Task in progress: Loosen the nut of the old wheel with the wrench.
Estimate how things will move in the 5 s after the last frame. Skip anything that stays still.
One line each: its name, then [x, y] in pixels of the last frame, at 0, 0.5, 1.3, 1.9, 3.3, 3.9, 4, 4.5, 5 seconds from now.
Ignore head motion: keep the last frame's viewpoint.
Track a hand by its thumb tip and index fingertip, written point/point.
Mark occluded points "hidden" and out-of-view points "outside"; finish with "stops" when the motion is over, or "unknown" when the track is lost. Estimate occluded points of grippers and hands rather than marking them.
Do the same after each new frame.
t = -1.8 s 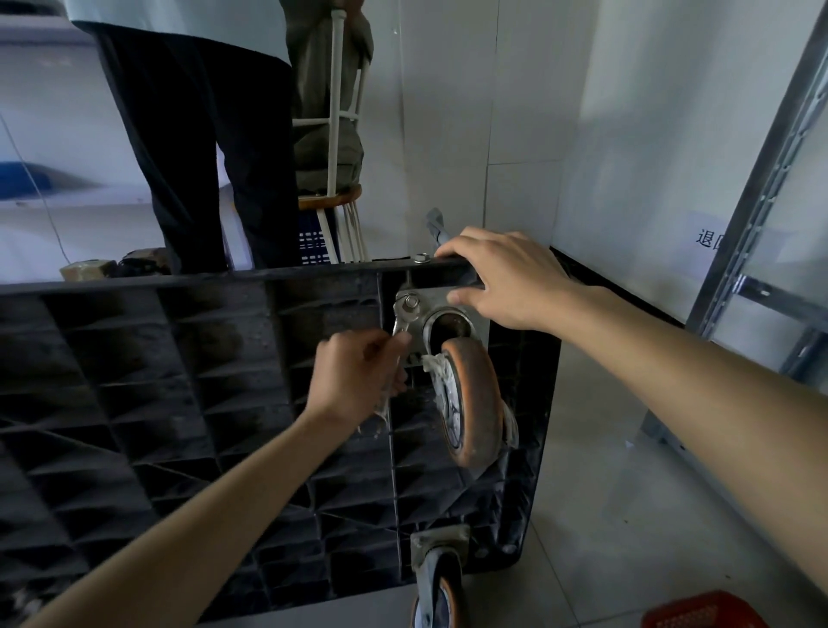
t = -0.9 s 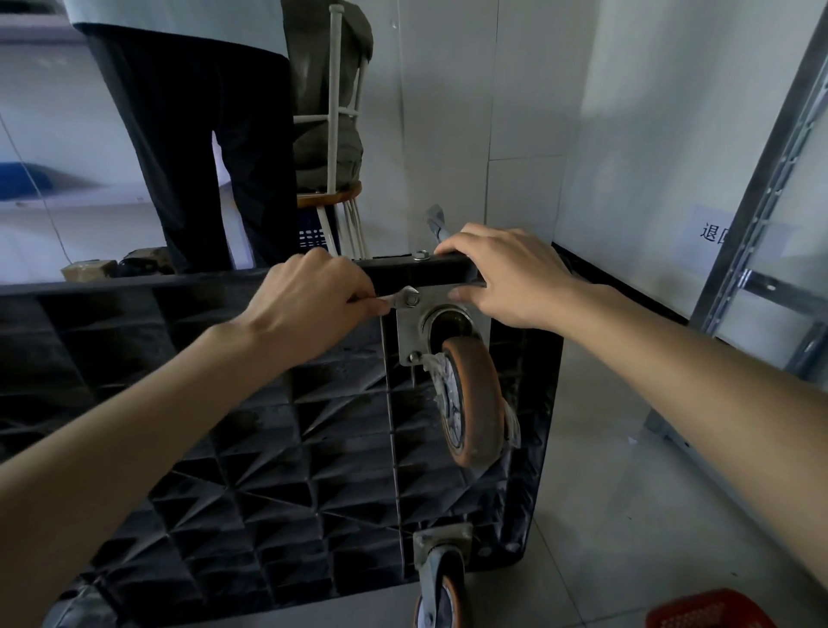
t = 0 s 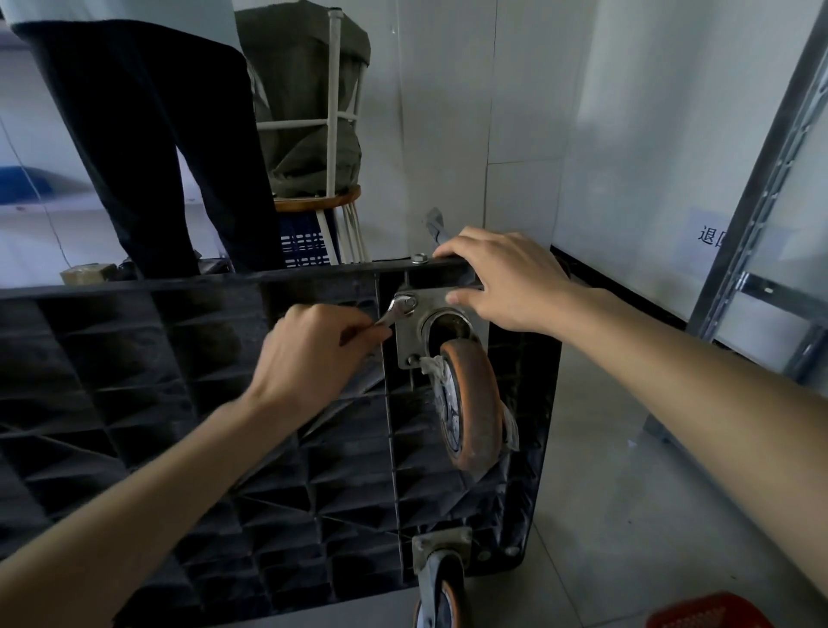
steel open-ended wrench: [362, 335] [357, 307] [355, 400] [371, 607] outside outside outside outside outside
left hand: [385, 323]/[375, 346] [389, 299]/[371, 306] [379, 371]/[376, 395] [404, 595]/[389, 627] outside outside outside outside [409, 439]/[398, 397]
right hand: [444, 291]/[435, 248] [444, 293]/[435, 251] [444, 294]/[435, 251] [441, 297]/[432, 253] [563, 616]/[563, 545] outside outside outside/[543, 623] [580, 427]/[580, 362]

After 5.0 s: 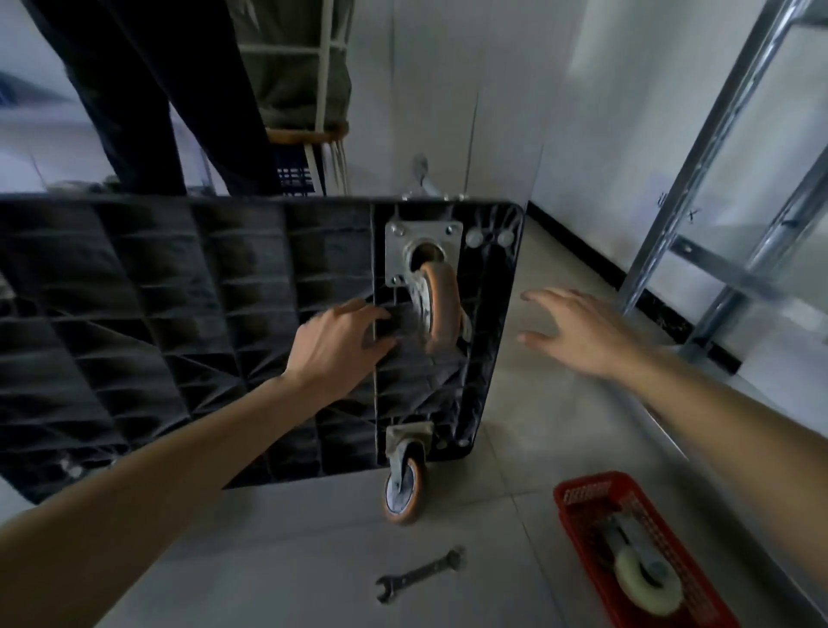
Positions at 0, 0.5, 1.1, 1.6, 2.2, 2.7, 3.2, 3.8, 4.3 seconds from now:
left hand: [395, 334]/[388, 307] [395, 245]/[389, 209] [392, 241]/[394, 229] [396, 249]/[394, 227] [395, 251]/[389, 224] [399, 246]/[390, 234] [402, 245]/[389, 235] [400, 248]/[397, 228] [396, 241]/[396, 229]
right hand: [516, 334]/[524, 291] [461, 216]/[465, 163] [426, 232]/[423, 197] stops

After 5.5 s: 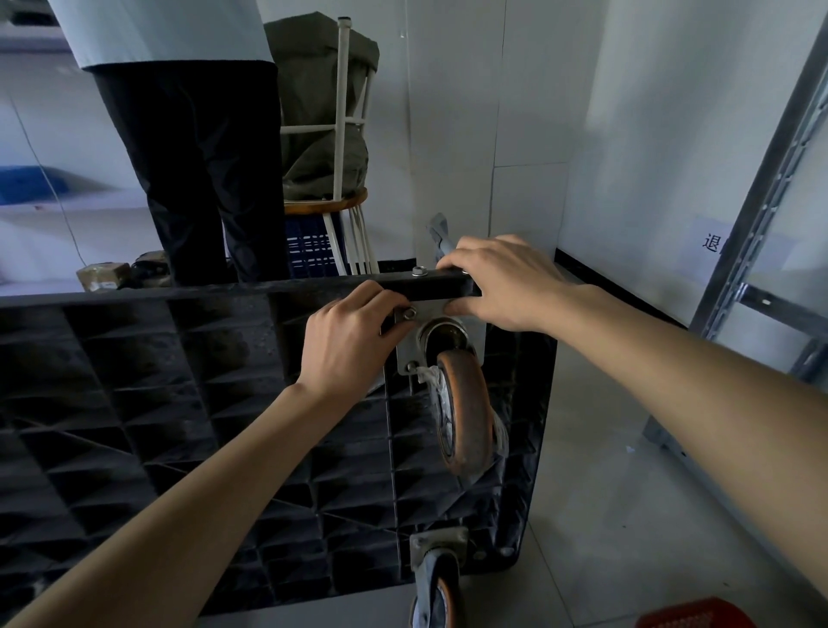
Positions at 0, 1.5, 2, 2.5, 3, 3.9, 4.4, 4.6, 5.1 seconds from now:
small steel nut: [409, 313] [412, 315] [408, 310] [391, 272] stops
left hand: [409, 320]/[400, 301] [411, 323]/[403, 298] [402, 310]/[402, 301] [394, 273]/[382, 266] [397, 268]/[394, 261] [430, 352]/[420, 342] [431, 348]/[432, 320] stops
right hand: [442, 307]/[435, 266] [441, 307]/[434, 269] [440, 305]/[434, 264] [440, 305]/[435, 260] [440, 305]/[434, 261] [440, 304]/[436, 258] [440, 304]/[437, 255] [441, 308]/[438, 256] [457, 305]/[460, 225]

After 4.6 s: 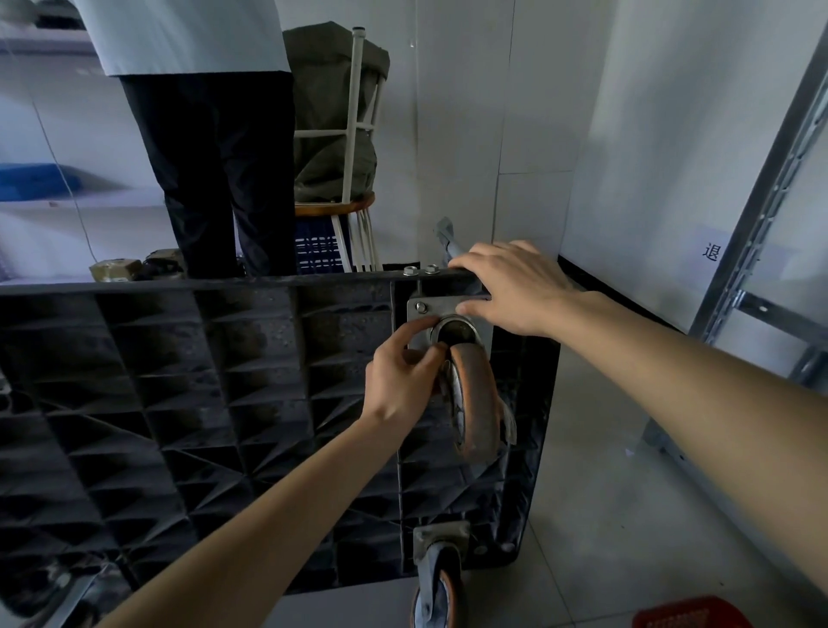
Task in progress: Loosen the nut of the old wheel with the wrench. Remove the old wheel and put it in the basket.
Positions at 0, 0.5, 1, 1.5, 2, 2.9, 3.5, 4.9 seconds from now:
orange caster wheel: [468, 387] [462, 384] [460, 392] [453, 401] [445, 408] [573, 471] [759, 598] outside
left hand: [438, 344]/[441, 317] [443, 340]/[440, 315] [446, 344]/[440, 318] [442, 349]/[437, 325] [443, 356]/[436, 330] [571, 413]/[558, 382] [755, 532]/[739, 487] [691, 587]/[682, 560]
right hand: [451, 304]/[448, 255] [467, 301]/[470, 226] [507, 313]/[519, 240] [501, 335]/[499, 302] [497, 318]/[492, 317] [627, 364]/[618, 367] outside outside

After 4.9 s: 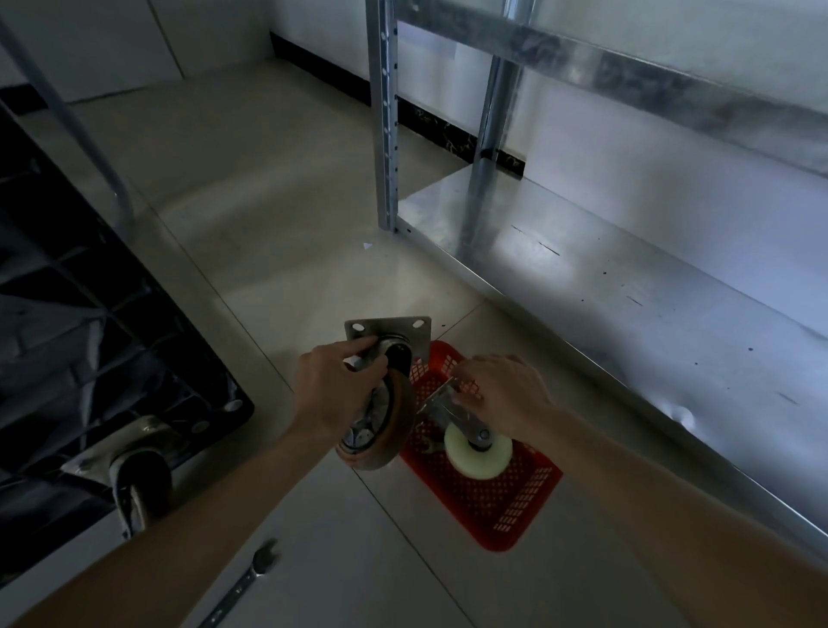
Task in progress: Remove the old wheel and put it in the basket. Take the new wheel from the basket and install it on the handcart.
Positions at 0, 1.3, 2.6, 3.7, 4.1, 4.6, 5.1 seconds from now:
orange caster wheel: [380, 399] [385, 409] [464, 443] [432, 514] stops
cream caster wheel: [468, 434] [490, 417] [582, 430] [375, 400] hidden hidden hidden
left hand: [379, 355]/[372, 333] [387, 361]/[376, 337] [448, 403]/[437, 394] [338, 307]/[295, 255] outside/[0, 118] outside unknown
right hand: [449, 390]/[454, 370] [462, 391]/[462, 351] [550, 404]/[548, 359] [398, 295]/[383, 205] [42, 178]/outside outside unknown

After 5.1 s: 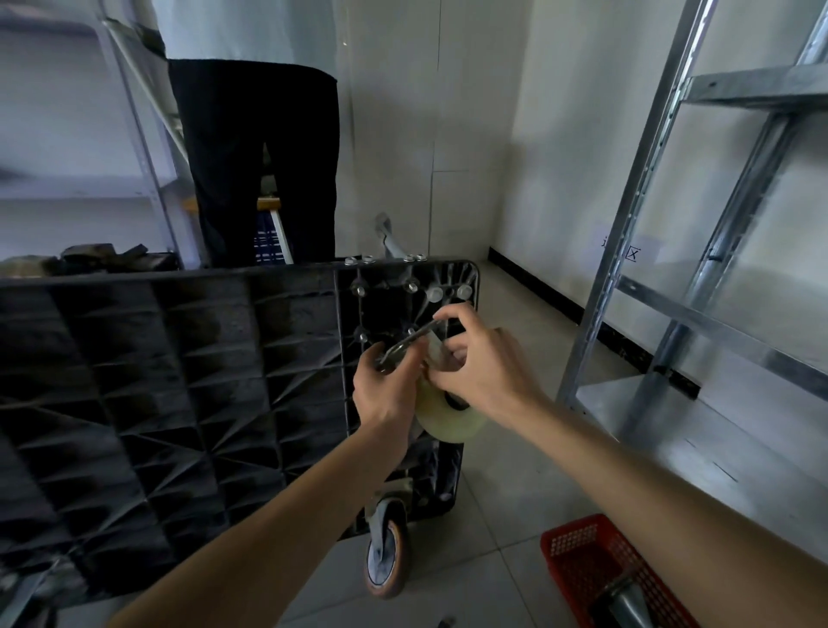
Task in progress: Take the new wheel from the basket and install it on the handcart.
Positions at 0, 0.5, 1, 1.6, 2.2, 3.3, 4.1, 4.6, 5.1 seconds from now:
cream caster wheel: [441, 388] [417, 390] [411, 389] [403, 366] [397, 342] [402, 338] [401, 335] stops
left hand: [424, 336]/[398, 341] [401, 337]/[381, 340] [420, 343]/[380, 329] [416, 323]/[362, 284] [395, 298]/[354, 275] [399, 293]/[353, 274] [398, 290]/[355, 274] [390, 291]/[354, 276] [396, 285]/[358, 272]
right hand: [423, 372]/[432, 319] [429, 342]/[426, 315] [432, 326]/[434, 330] [423, 309]/[425, 306] [413, 287]/[433, 232] [414, 291]/[408, 241] [414, 292]/[402, 240] [411, 294]/[393, 247] [411, 288]/[397, 249]

